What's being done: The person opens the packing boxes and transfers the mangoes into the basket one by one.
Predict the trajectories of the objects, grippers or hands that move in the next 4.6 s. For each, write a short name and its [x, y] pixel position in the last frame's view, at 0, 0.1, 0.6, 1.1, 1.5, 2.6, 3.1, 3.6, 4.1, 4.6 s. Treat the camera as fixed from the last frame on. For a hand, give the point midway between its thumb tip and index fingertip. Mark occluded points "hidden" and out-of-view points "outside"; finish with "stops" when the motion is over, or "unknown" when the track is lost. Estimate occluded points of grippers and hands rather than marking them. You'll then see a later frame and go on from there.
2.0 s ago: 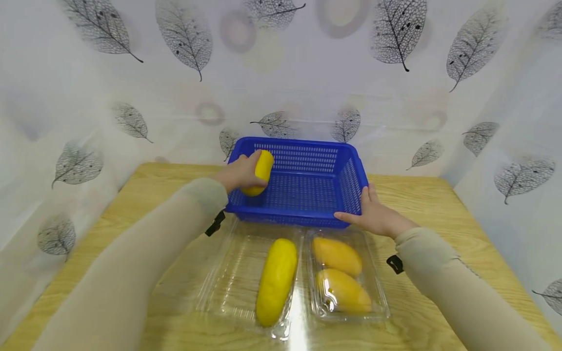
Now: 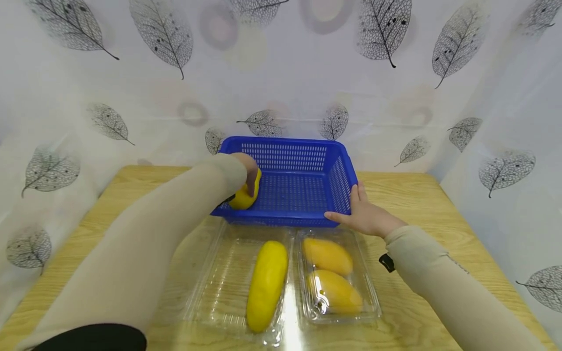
left hand: [250, 188] [250, 189] [252, 181] [258, 178] [267, 189] [270, 257] [269, 254] [273, 256] stops

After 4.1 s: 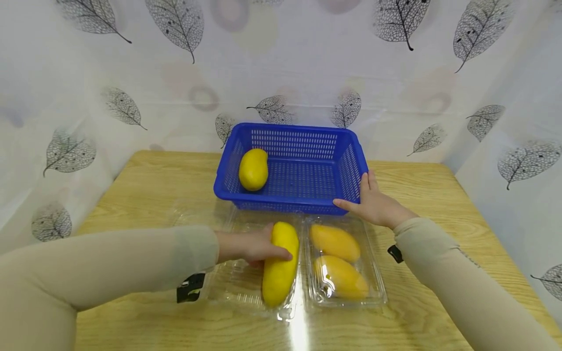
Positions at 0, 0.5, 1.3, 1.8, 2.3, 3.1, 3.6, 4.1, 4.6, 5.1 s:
long yellow mango: [280, 264] [279, 262] [275, 258] [277, 256] [287, 245] [296, 187] [291, 158] [288, 154] [282, 162] [282, 164]
left hand: [281, 241] [284, 244] [281, 241] [286, 236] [297, 225] [300, 168] [295, 141] [292, 139] [289, 154] [292, 155]

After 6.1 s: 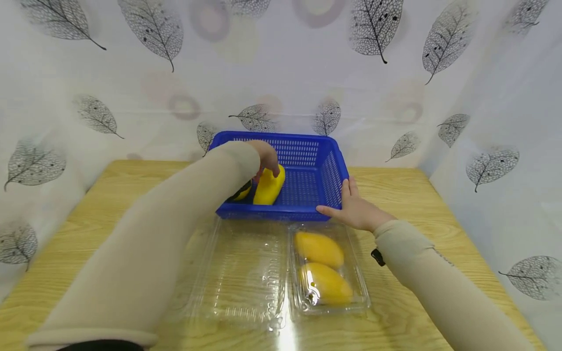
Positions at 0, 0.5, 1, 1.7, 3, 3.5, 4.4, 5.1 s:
long yellow mango: [270, 184] [281, 188] [269, 188] [267, 188] [269, 188] [267, 182] stops
left hand: [274, 171] [288, 179] [278, 176] [278, 183] [279, 179] [295, 195] [288, 273] [294, 268]

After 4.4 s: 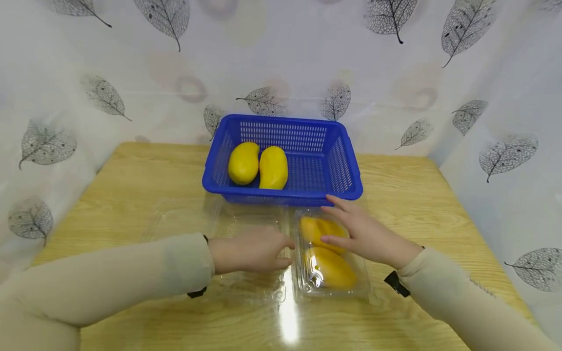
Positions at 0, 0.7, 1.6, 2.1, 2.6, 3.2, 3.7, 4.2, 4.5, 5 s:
clear plastic clamshell box: [234, 244] [234, 244] [234, 244] [234, 244] [234, 244] [216, 249] [213, 247] [213, 246] [208, 245] [195, 243]
small orange-yellow mango: [330, 267] [330, 267] [341, 275] [340, 275] [330, 261] [332, 257] [328, 255] [328, 254] [329, 256] [327, 261]
left hand: [293, 259] [299, 255] [313, 254] [315, 252] [313, 247] [317, 269] [319, 278] [317, 277] [317, 276] [311, 278]
right hand: [321, 224] [316, 263] [318, 253] [319, 248] [335, 283] [341, 289] [337, 288] [336, 286] [337, 287] [340, 286]

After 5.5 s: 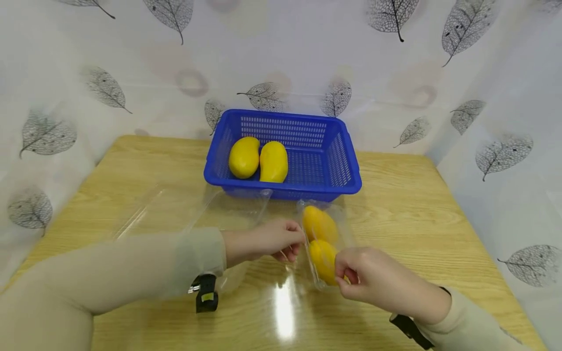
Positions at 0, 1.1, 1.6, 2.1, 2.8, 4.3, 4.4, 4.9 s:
clear plastic clamshell box: [201, 233] [201, 233] [201, 233] [201, 233] [201, 233] [201, 233] [201, 233] [180, 238]
clear plastic clamshell box: [328, 248] [339, 262] [339, 264] [340, 264] [336, 263] [332, 265] [332, 265] [335, 259]
small orange-yellow mango: [320, 224] [323, 240] [327, 245] [327, 244] [324, 240] [320, 242] [320, 241] [313, 237]
small orange-yellow mango: [325, 261] [339, 280] [340, 279] [343, 279] [335, 277] [331, 283] [329, 283] [324, 278]
left hand: [305, 247] [307, 240] [310, 240] [311, 240] [306, 233] [301, 237] [301, 237] [294, 229]
right hand: [341, 284] [321, 239] [310, 228] [313, 223] [314, 220] [315, 224] [314, 224] [333, 208]

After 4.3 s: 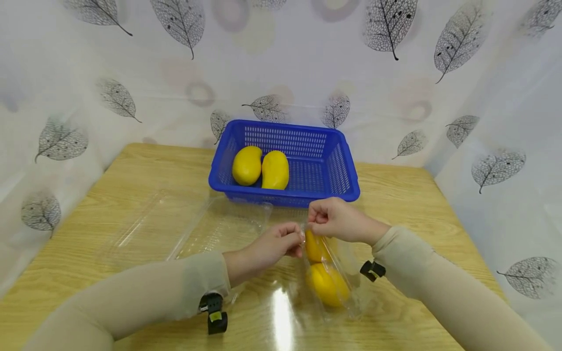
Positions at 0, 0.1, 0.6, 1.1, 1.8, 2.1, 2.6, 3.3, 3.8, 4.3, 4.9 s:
clear plastic clamshell box: [197, 242] [197, 242] [189, 240] [183, 239] [175, 240] [174, 241] [174, 241] [174, 241] [180, 237] [178, 230] [188, 231]
clear plastic clamshell box: [330, 268] [330, 268] [333, 262] [335, 259] [333, 249] [331, 247] [329, 245] stops
small orange-yellow mango: [319, 246] [318, 246] [312, 242] [312, 242] [305, 229] [303, 227] stops
small orange-yellow mango: [328, 285] [327, 284] [322, 280] [316, 280] [301, 260] [299, 255] stops
left hand: [301, 241] [301, 241] [294, 234] [292, 229] [284, 219] [278, 217] [280, 214] [287, 207] [298, 194] [255, 161] [240, 116]
right hand: [314, 229] [313, 229] [331, 214] [355, 208] [390, 208] [393, 216] [378, 223] [369, 224] [364, 219] [346, 221] [329, 227]

